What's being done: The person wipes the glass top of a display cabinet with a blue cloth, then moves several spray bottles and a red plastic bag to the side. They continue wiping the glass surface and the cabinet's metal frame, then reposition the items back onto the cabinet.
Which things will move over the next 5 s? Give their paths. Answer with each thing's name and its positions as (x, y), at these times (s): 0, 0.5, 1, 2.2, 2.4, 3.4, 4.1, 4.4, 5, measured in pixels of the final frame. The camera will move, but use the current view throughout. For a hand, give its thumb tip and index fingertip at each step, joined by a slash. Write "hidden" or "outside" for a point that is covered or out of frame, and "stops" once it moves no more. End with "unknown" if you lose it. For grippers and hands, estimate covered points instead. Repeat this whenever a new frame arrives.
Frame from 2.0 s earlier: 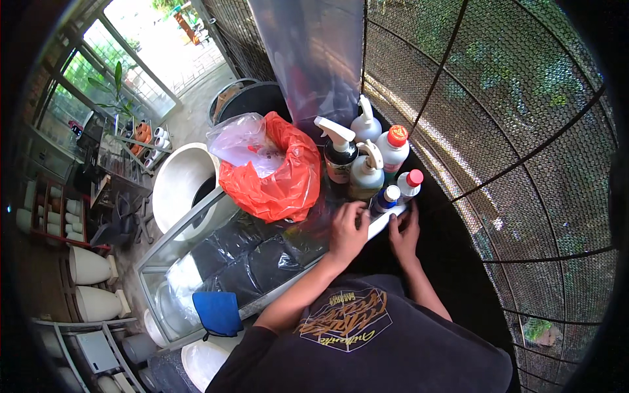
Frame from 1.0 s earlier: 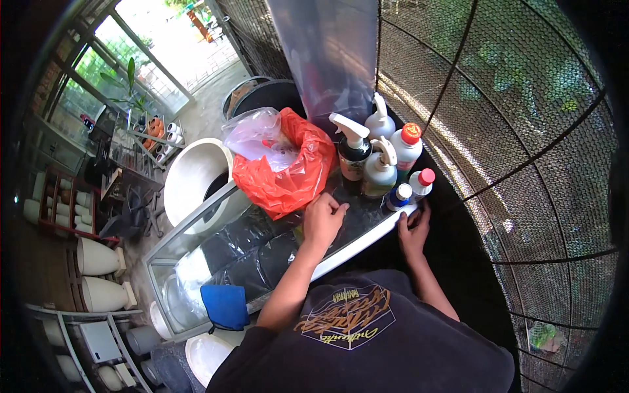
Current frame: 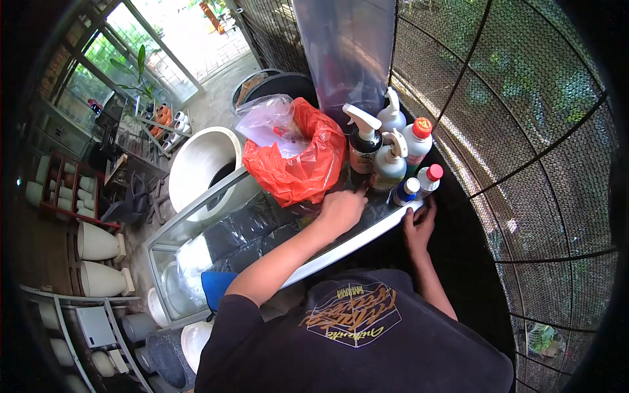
blue cloth: (215, 288) (215, 288) (222, 289) (203, 321) (197, 296) (348, 243) (330, 192) (323, 201) (322, 198)
red plastic bag with clear bags inside: (293, 150) (293, 150) (293, 150) (142, 283) (147, 299) (155, 300) stops
left hand: (366, 202)/(360, 191) (320, 225)/(320, 211) (240, 283)/(208, 273) (247, 278)/(229, 268) (246, 277)/(234, 266) (249, 282)/(244, 267) (255, 283)/(253, 278) stops
right hand: (409, 209)/(428, 194) (407, 230)/(413, 219) (293, 270)/(285, 259) (165, 292)/(152, 288) (163, 308)/(153, 307) (374, 240)/(383, 222) (350, 184)/(359, 171) (344, 195)/(352, 177) (338, 186)/(353, 174)

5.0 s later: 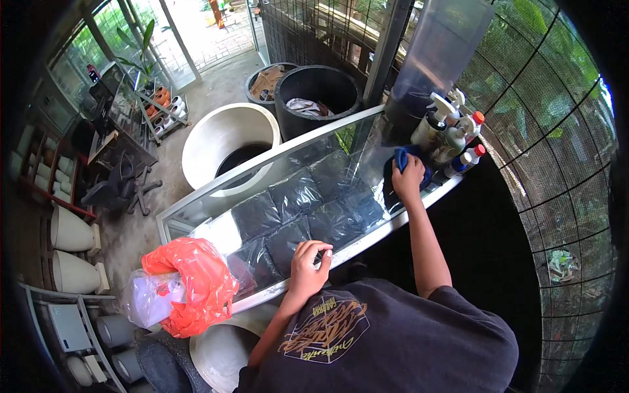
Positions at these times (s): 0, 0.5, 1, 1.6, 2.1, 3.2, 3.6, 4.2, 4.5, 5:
blue cloth: (406, 162) (431, 127) (379, 148) (334, 117) (335, 129) (228, 166) (252, 248) (386, 156) (367, 255) (346, 221)
left hand: (329, 252)/(329, 248) (328, 251)/(328, 249) (325, 251)/(325, 248) (324, 252)/(324, 250) (324, 250)/(324, 248) (269, 267)/(271, 271) (247, 276)/(246, 273) (266, 264)/(257, 258) (266, 267)/(259, 260) (266, 266)/(263, 261)
right hand: (394, 163)/(406, 154) (430, 124)/(428, 126) (385, 144)/(389, 150) (325, 122)/(333, 121) (335, 128)/(334, 139) (224, 181)/(232, 171) (258, 260)/(255, 254) (390, 174)/(396, 160) (370, 230)/(369, 238) (362, 235)/(359, 223)

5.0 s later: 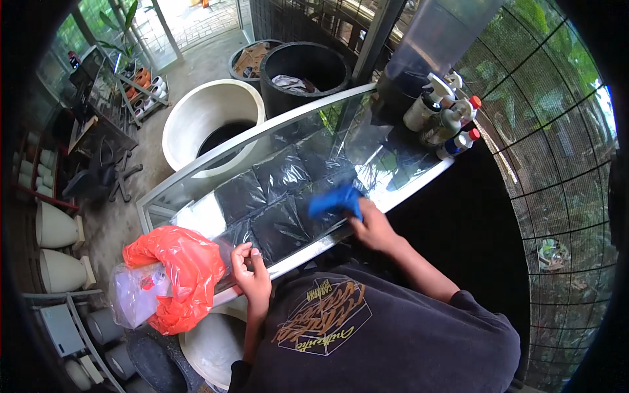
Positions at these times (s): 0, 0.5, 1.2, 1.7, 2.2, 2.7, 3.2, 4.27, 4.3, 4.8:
blue cloth: (336, 201) (333, 146) (330, 164) (382, 128) (360, 266) (232, 259) (421, 247) (430, 159) (427, 161) (378, 123)
left hand: (254, 251)/(250, 245) (255, 250)/(251, 245) (254, 249)/(251, 245) (256, 247)/(253, 243) (367, 289)/(357, 266) (254, 253)/(228, 250) (418, 253)/(418, 247) (349, 270)/(349, 264) (350, 269)/(350, 263) (337, 277)/(338, 269)
right hand: (353, 216)/(350, 203) (339, 171)/(336, 156) (343, 182)/(339, 168) (378, 145)/(379, 130) (362, 253)/(356, 251) (417, 247)/(410, 246) (428, 232)/(410, 233) (426, 183)/(430, 162) (419, 186)/(423, 165) (382, 140)/(388, 126)

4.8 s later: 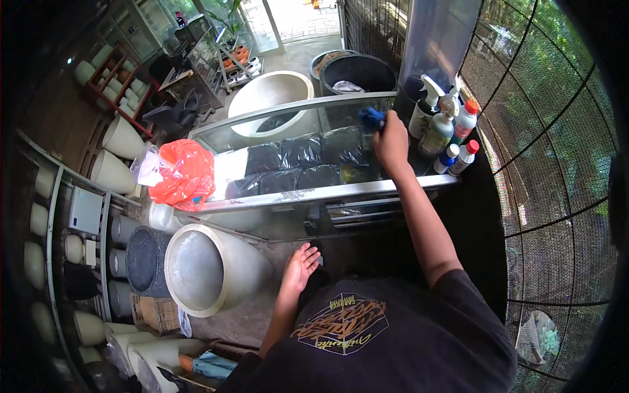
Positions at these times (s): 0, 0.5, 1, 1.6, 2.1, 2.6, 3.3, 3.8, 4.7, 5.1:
blue cloth: (372, 118) (352, 181) (340, 188) (327, 249) (366, 240) (378, 242) (362, 244) (360, 242) (357, 250) (358, 247)
left hand: (301, 247)/(308, 244) (301, 245)/(309, 242) (305, 247)/(313, 246) (309, 240)/(318, 236) (351, 242)/(349, 214) (370, 253)/(370, 229) (353, 245)/(354, 236) (347, 241)/(348, 229) (349, 246)/(347, 228) (355, 251)/(351, 226)
right hand: (375, 135)/(383, 123) (360, 168)/(362, 163) (339, 203)/(333, 181) (336, 220)/(334, 220) (369, 232)/(357, 233) (384, 235)/(373, 231) (386, 240)/(379, 236) (387, 237)/(388, 226) (379, 252)/(379, 251) (383, 247)/(380, 241)

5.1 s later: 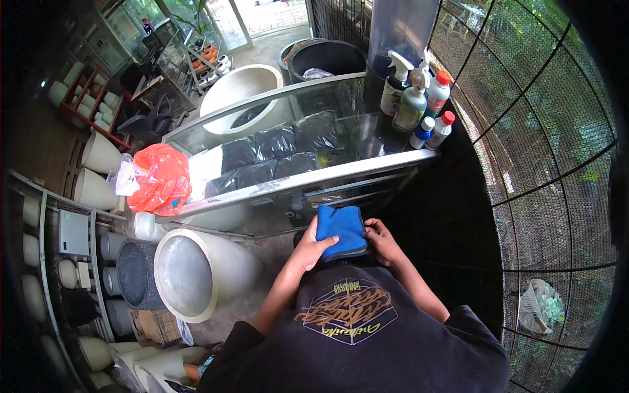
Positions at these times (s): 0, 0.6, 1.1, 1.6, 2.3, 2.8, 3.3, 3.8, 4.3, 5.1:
blue cloth: (341, 232) (341, 232) (320, 232) (300, 103) (266, 97) (231, 189) (296, 189) (303, 172) (310, 155) (215, 175)
left hand: (338, 236)/(331, 211) (333, 238)/(328, 218) (306, 230)/(307, 221) (248, 236)/(251, 231) (205, 215)/(207, 211) (193, 199)/(194, 196) (293, 199)/(301, 167) (294, 164)/(302, 156) (284, 153)/(285, 146) (158, 224)/(156, 221)
right hand: (366, 228)/(363, 223) (359, 233)/(352, 229) (332, 217)/(324, 220) (285, 124)/(293, 109) (265, 108)/(269, 109) (232, 171)/(238, 181) (306, 182)/(301, 181) (322, 174)/(320, 172) (329, 144)/(325, 147) (179, 166)/(169, 139)

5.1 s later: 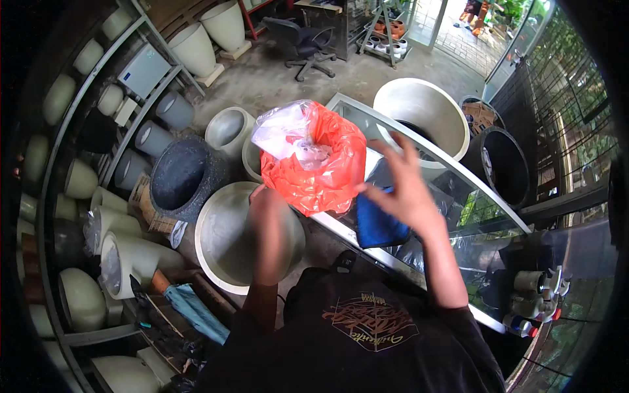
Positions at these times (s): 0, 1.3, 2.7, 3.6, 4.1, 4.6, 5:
red plastic bag with clear bags inside: (311, 157) (446, 175) (500, 287) (523, 229) (521, 229) (525, 225) (529, 230)
left hand: (270, 194)/(266, 185) (397, 178)/(400, 160) (489, 264)/(490, 257) (498, 252)/(502, 225) (501, 254)/(510, 227) (506, 253)/(510, 220) (516, 253)/(529, 214)
right hand: (368, 189)/(382, 145) (444, 222)/(463, 212) (465, 314)/(506, 313) (487, 272)/(512, 265) (488, 271)/(511, 265) (493, 274)/(515, 270) (486, 269)/(503, 262)

